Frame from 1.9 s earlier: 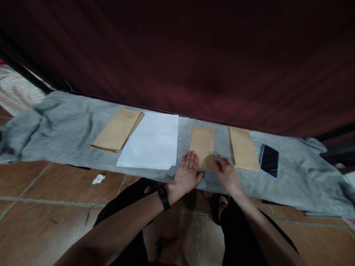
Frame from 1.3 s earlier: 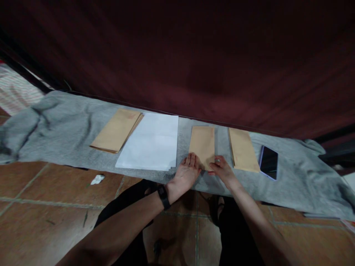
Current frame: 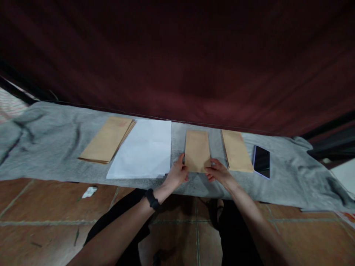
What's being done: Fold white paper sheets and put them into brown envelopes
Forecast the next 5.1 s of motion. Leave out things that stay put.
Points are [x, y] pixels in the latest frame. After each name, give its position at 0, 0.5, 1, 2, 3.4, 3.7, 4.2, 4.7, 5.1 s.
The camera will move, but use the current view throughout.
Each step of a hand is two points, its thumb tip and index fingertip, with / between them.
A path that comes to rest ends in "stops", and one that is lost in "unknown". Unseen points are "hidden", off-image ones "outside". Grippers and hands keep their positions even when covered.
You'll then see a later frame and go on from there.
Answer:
left hand: [187, 168]/[184, 155] [204, 177]/[204, 161] [207, 182]/[210, 167] [198, 177]/[204, 173] [206, 147]/[208, 139] [207, 145]/[209, 138] [205, 153]/[208, 146] [206, 169]/[209, 157] [214, 189]/[212, 171]
right hand: [205, 169]/[206, 163] [206, 170]/[206, 164] [207, 171]/[207, 160] [213, 170]/[211, 161] [203, 163]/[204, 154] [205, 162]/[204, 155] [212, 159]/[206, 159] stops

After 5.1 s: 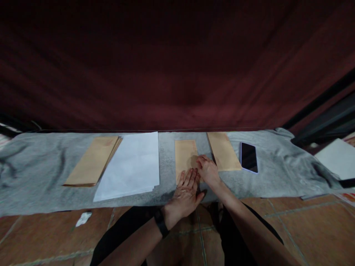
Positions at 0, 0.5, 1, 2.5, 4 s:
left hand: [204, 194]/[201, 176] [206, 203]/[203, 184] [207, 209]/[204, 183] [203, 197]/[198, 183] [188, 186]/[192, 183]
right hand: [200, 163]/[195, 162] [188, 167]/[185, 158] [192, 161]/[192, 151] [193, 160]/[195, 151] [190, 161]/[191, 152]

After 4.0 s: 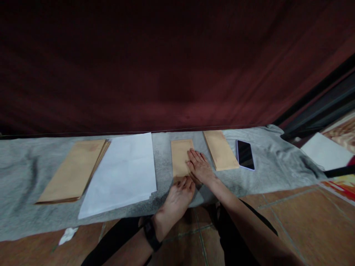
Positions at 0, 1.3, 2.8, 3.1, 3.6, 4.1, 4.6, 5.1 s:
left hand: [188, 190]/[192, 185] [204, 204]/[203, 185] [191, 166]/[191, 155] [191, 154]/[191, 145] [190, 164]/[191, 154] [191, 184]/[191, 170] [191, 184]/[192, 170] [190, 180]/[191, 168]
right hand: [188, 163]/[188, 153] [189, 153]/[190, 145] [193, 177]/[192, 165] [192, 178]/[192, 165] [194, 181]/[191, 169] [197, 180]/[193, 166] stops

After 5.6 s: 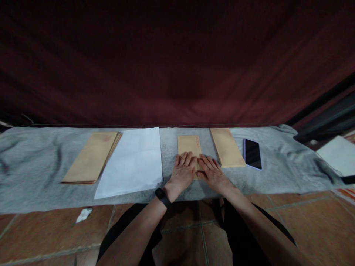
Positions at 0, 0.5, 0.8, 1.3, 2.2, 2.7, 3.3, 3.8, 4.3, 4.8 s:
left hand: [194, 167]/[196, 159] [195, 160]/[197, 152] [197, 156]/[200, 149] [195, 150]/[195, 142] [198, 168]/[198, 156] [207, 190]/[205, 171] [209, 198]/[207, 178] [207, 203]/[204, 180] [202, 202]/[202, 180] [194, 195]/[190, 174]
right hand: [199, 173]/[198, 160] [199, 173]/[198, 160] [199, 173]/[197, 160] [198, 173]/[197, 160] [202, 165]/[197, 155] [199, 156]/[196, 147] [198, 155]/[198, 146] [198, 167]/[195, 156] [202, 174]/[200, 161] [206, 174]/[204, 161]

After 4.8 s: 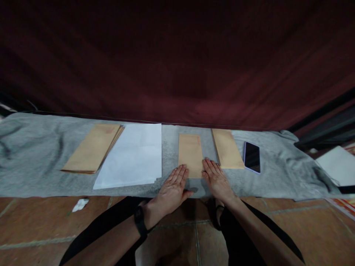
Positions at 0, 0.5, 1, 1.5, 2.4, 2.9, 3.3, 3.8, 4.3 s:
brown envelope: [190, 155] [190, 154] [190, 155] [190, 155] [190, 155] [191, 152] [193, 150] [197, 152] [191, 162]
left hand: [192, 192]/[189, 171] [193, 190]/[192, 170] [193, 191]/[188, 170] [197, 198]/[193, 175] [186, 179]/[191, 174] [177, 174]/[182, 172] [175, 173]/[181, 170] [199, 185]/[200, 174] [203, 170]/[200, 157]
right hand: [205, 173]/[203, 161] [193, 185]/[193, 168] [199, 184]/[199, 167] [197, 187]/[198, 170] [198, 178]/[195, 168] [207, 177]/[197, 168] [210, 172]/[205, 164] [207, 170]/[206, 170] [204, 175]/[203, 174]

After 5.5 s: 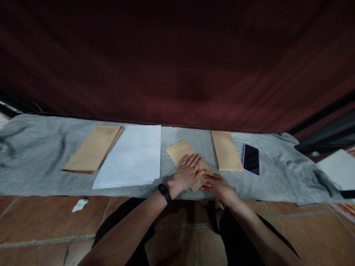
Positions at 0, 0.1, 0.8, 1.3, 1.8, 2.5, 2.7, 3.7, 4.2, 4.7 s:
brown envelope: [191, 164] [190, 164] [199, 151] [228, 147] [227, 149] stops
left hand: [203, 173]/[203, 160] [204, 175]/[205, 163] [196, 170]/[202, 158] [198, 178]/[205, 170] [194, 178]/[202, 174] [186, 171]/[190, 166] [174, 171]/[176, 158] [214, 153]/[219, 150] [221, 155]/[223, 150] unknown
right hand: [203, 175]/[201, 173] [203, 175]/[201, 174] [213, 169]/[215, 172] [232, 162]/[237, 165] [235, 166]/[241, 170] [232, 169]/[228, 173] [232, 172]/[230, 171] [230, 162]/[229, 153] [233, 165]/[230, 157] [233, 165]/[229, 160]

